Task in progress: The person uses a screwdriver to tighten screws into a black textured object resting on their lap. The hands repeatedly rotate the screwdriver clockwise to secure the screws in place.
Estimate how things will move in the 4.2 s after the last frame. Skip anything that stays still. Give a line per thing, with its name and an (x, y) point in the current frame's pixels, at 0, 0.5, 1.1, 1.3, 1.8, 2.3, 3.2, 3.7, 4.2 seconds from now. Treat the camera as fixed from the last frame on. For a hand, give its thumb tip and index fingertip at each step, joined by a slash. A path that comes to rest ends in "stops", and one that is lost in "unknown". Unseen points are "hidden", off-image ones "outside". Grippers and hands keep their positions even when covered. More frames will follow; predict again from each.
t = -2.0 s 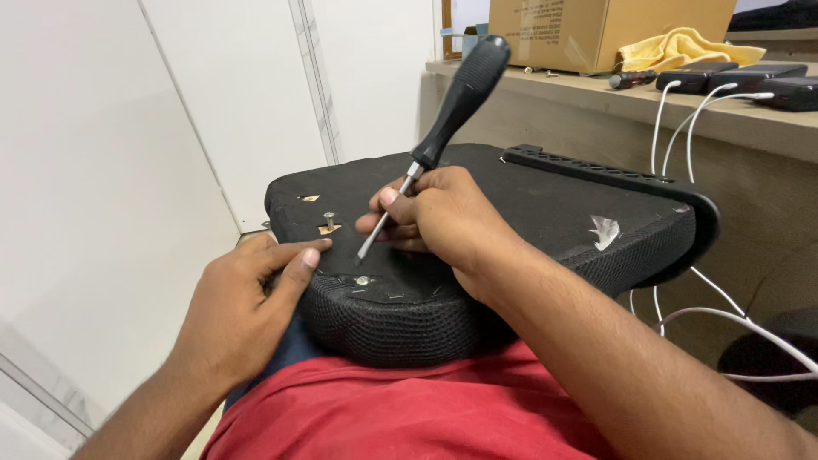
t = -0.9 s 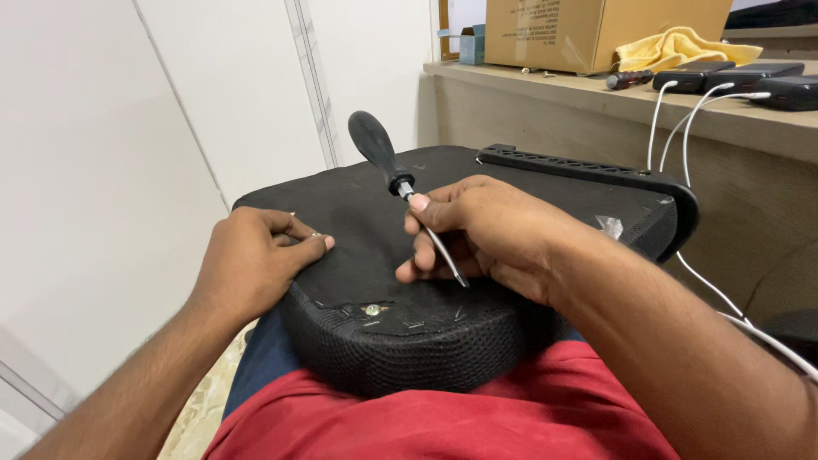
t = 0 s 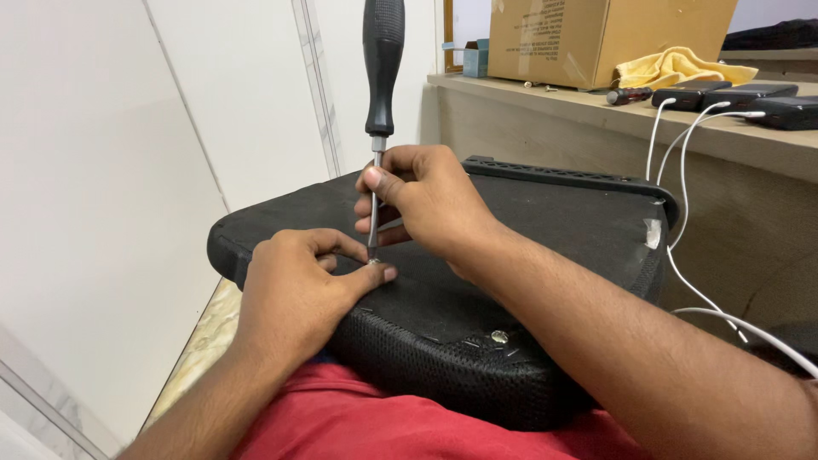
black-handled screwdriver: (380, 118) (375, 122) (348, 116) (350, 118) (356, 120) (360, 122) (363, 121) (360, 122) (367, 120)
left hand: (396, 271)/(365, 261) (375, 267)/(371, 257) (375, 267)/(358, 273) (386, 253)/(373, 256) stops
right hand: (373, 169)/(363, 190) (378, 172)/(362, 197) (344, 203)/(365, 205) (347, 199)/(363, 200) (368, 190)/(345, 178) (349, 202)/(361, 190) (370, 196)/(346, 180) stops

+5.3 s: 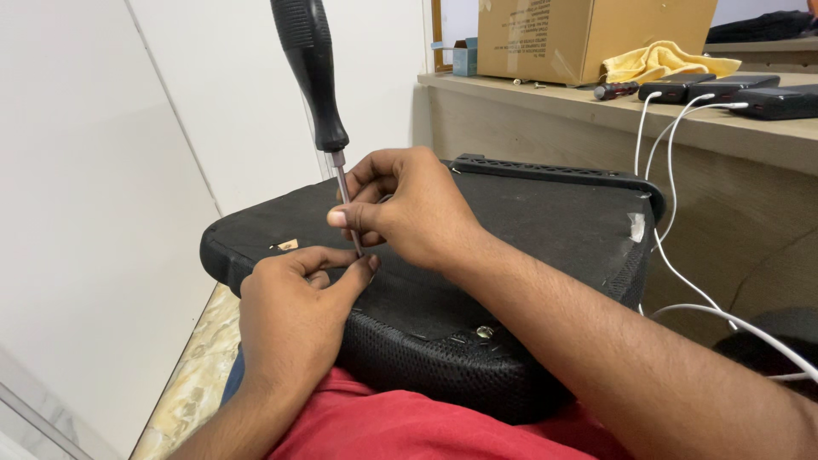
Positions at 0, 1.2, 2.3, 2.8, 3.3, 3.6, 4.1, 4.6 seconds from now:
black-handled screwdriver: (329, 126) (339, 123) (349, 128) (327, 129) (343, 125) (360, 128) (368, 129) (357, 128)
right hand: (333, 212)/(350, 200) (352, 197)/(332, 195) (336, 211)/(349, 204) (348, 205)/(337, 193) (342, 214)/(333, 198) (355, 206)/(326, 193) (362, 200)/(345, 204) (360, 196)/(339, 190)

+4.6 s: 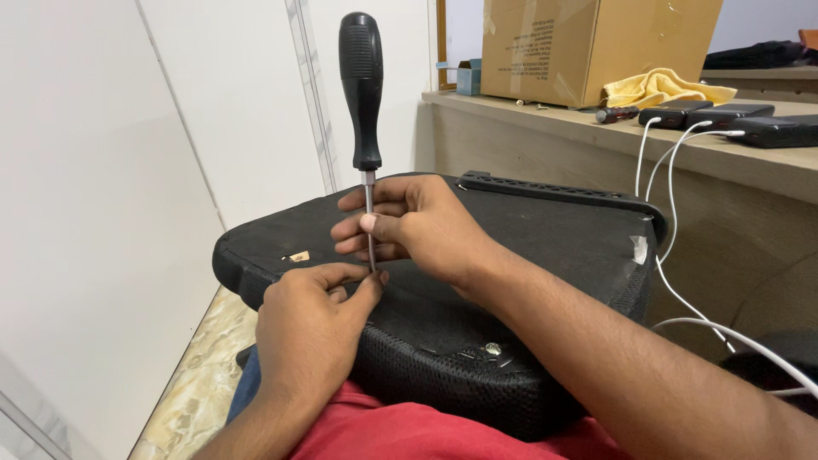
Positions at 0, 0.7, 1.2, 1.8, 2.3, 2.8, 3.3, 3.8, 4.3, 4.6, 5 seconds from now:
black-handled screwdriver: (366, 148) (361, 152) (386, 152) (373, 153) (363, 152) (358, 153) (365, 154) (362, 154) (361, 155) (357, 154) (373, 155)
right hand: (367, 214)/(346, 207) (359, 229)/(363, 220) (379, 219)/(367, 216) (371, 218)/(348, 209) (358, 233)/(369, 225) (361, 229)/(356, 214) (361, 224)/(352, 213) (361, 231)/(369, 223) (363, 223)/(365, 213) (358, 224)/(353, 212) (374, 219)/(363, 214)

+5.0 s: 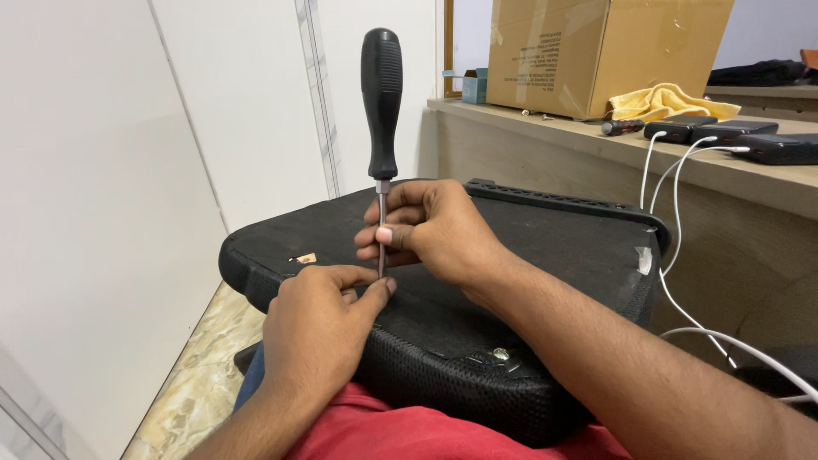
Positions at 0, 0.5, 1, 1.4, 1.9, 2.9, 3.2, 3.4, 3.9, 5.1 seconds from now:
black-handled screwdriver: (382, 158) (365, 158) (370, 160) (367, 159) (365, 159) (378, 162) (372, 162) stops
right hand: (382, 222)/(370, 216) (363, 226)/(356, 217) (368, 230)/(374, 218) (379, 225)/(361, 213) (363, 230)/(359, 216) (377, 222)/(364, 217) (365, 234)/(377, 225) (366, 229)/(372, 226) (374, 226)/(374, 218) (363, 237)/(375, 225)

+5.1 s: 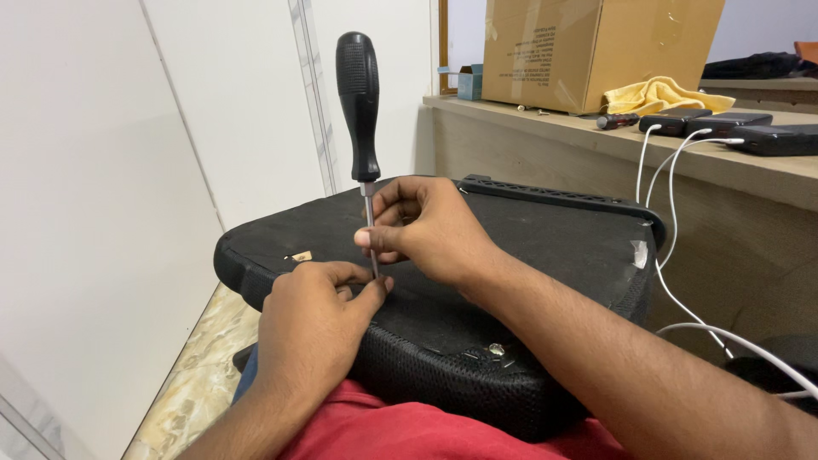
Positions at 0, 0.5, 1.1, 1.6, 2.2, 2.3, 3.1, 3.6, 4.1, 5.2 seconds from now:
black-handled screwdriver: (364, 161) (365, 162) (358, 162) (371, 161) (374, 163) (383, 164) (370, 163) (371, 162) (363, 163) (376, 165)
right hand: (358, 234)/(370, 222) (375, 227)/(361, 217) (356, 239)/(357, 216) (372, 222)/(351, 221) (364, 235)/(368, 228) (368, 228)/(366, 223) (369, 227)/(357, 222) (375, 226)/(358, 225) (363, 232)/(362, 232) (352, 244)/(380, 236)

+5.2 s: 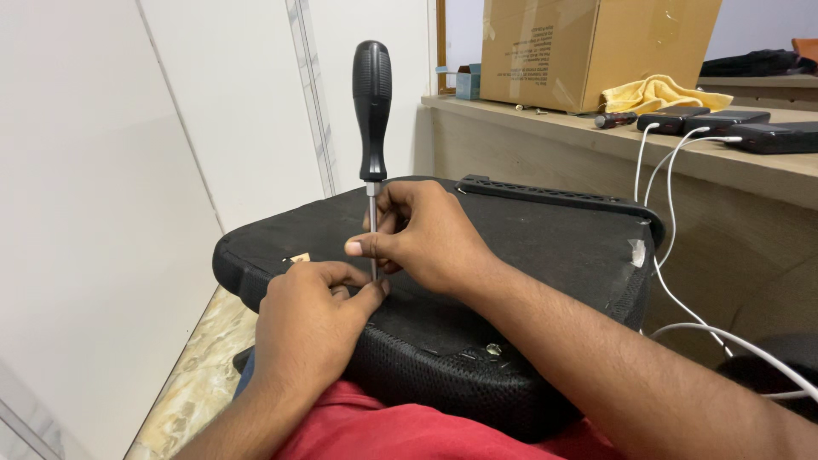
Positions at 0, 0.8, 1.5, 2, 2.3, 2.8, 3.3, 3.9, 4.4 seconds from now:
black-handled screwdriver: (372, 164) (353, 167) (363, 166) (371, 167) (367, 165) (367, 167) (369, 167) (356, 168) (359, 168)
right hand: (349, 243)/(377, 235) (360, 229)/(357, 230) (355, 234)/(369, 235) (370, 226)/(360, 228) (363, 228)/(360, 231) (364, 228)/(363, 230) (365, 229)/(363, 231) (351, 240)/(369, 237) (366, 228)/(342, 218)

